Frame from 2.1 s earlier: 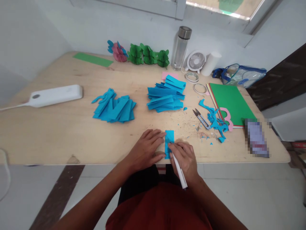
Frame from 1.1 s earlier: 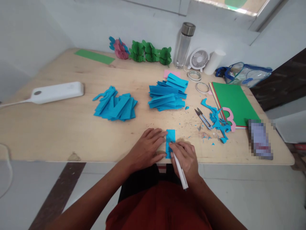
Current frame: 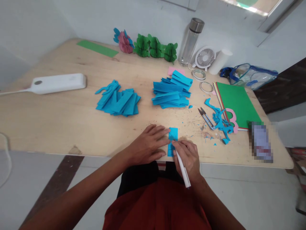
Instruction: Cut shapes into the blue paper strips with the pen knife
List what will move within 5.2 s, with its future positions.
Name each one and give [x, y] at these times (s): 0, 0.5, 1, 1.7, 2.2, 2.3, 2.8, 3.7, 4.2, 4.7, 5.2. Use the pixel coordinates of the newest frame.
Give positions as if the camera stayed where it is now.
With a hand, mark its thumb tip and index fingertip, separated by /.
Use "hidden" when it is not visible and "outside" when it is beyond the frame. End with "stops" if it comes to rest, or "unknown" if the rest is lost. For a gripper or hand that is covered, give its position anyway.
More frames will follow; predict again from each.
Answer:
white pen: [183, 169] [183, 169] [183, 168] [183, 169] [183, 169] [183, 168] [183, 168] [191, 144] [187, 142] stops
right hand: [175, 151]/[170, 142] [175, 151]/[171, 142] [175, 151]/[171, 142] [175, 151]/[171, 142] [175, 151]/[171, 142] [175, 151]/[171, 143] [176, 151]/[171, 142] [176, 139]/[175, 136] [173, 137]/[172, 135] stops

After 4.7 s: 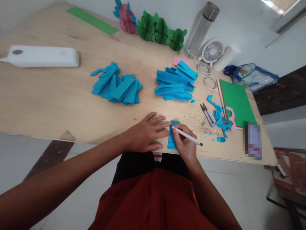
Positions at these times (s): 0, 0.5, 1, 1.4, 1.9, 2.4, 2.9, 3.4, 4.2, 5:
white pen: [187, 135] [188, 136] [188, 139] [189, 141] [190, 142] [188, 139] [193, 140] [190, 142] [190, 139] [190, 139]
right hand: [175, 130]/[173, 128] [176, 130]/[174, 129] [177, 132]/[175, 131] [177, 134]/[175, 133] [178, 135]/[176, 134] [176, 132]/[174, 131] [179, 134]/[177, 133] [178, 135]/[176, 133] stops

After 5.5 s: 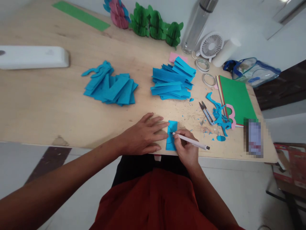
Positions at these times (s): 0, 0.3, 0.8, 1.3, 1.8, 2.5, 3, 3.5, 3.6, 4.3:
white pen: [191, 141] [191, 141] [189, 140] [190, 140] [187, 139] [185, 157] stops
left hand: [159, 149]/[167, 138] [159, 149]/[167, 138] [160, 149]/[167, 138] [160, 149]/[167, 138] [159, 148]/[168, 138] [160, 148]/[168, 138] [159, 148]/[169, 138] [158, 149]/[168, 137] [159, 148]/[168, 137] [165, 145]/[168, 137]
right hand: [176, 135]/[175, 136] [176, 135]/[176, 135] [176, 133]/[174, 132] [176, 134]/[175, 133] [174, 132]/[173, 130] [176, 146]/[171, 139] stops

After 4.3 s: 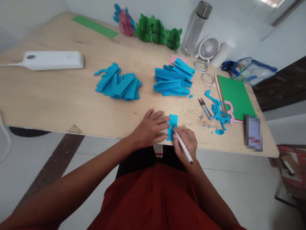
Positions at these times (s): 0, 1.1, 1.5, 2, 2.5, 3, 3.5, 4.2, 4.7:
white pen: [183, 147] [187, 135] [187, 136] [188, 137] [189, 136] [189, 135] [188, 138] [188, 142] [188, 143]
right hand: [175, 136]/[172, 130] [174, 131]/[173, 132] [175, 131]/[174, 132] [176, 131]/[175, 132] [176, 131]/[175, 131] [176, 131]/[175, 132] [176, 132]/[174, 132] [177, 135]/[175, 136] [177, 136]/[176, 138]

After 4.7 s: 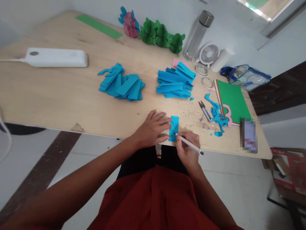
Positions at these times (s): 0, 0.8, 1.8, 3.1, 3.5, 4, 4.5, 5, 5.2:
white pen: [189, 144] [191, 143] [190, 138] [193, 139] [194, 139] [193, 140] [198, 139] [194, 143] [187, 144]
right hand: [179, 137]/[177, 138] [179, 137]/[178, 138] [177, 134]/[175, 137] [180, 135]/[179, 137] [181, 134]/[180, 137] [181, 135]/[180, 137] [184, 134]/[183, 135] [186, 134]/[184, 127] [183, 134]/[180, 126]

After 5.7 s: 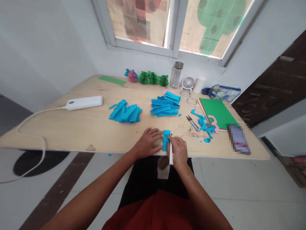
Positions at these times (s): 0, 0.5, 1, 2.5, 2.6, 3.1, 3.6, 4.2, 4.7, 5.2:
white pen: [171, 151] [171, 152] [173, 151] [191, 148] [191, 149] [191, 149] [191, 150] [190, 151] [190, 151] [191, 144]
blue cut-out paper template: [166, 141] [166, 141] [166, 141] [179, 142] [179, 142] [179, 143] [179, 143] [178, 143] [178, 144] [176, 139]
folded blue paper strip: [167, 139] [167, 139] [167, 139] [167, 139] [167, 140] [167, 142] [127, 112] hidden hidden hidden
folded blue paper strip: hidden hidden hidden hidden hidden hidden hidden [158, 110] [155, 114] [159, 131]
left hand: [161, 147]/[164, 139] [162, 141]/[161, 141] [162, 139]/[163, 140] [164, 140]/[164, 136] [164, 138]/[164, 133] [163, 133]/[164, 132] [125, 105]/[127, 104] [153, 112]/[152, 110] [145, 116]/[148, 118] [154, 139]/[158, 133]
right hand: [170, 143]/[167, 137] [169, 143]/[167, 137] [170, 143]/[168, 136] [180, 140]/[182, 136] stops

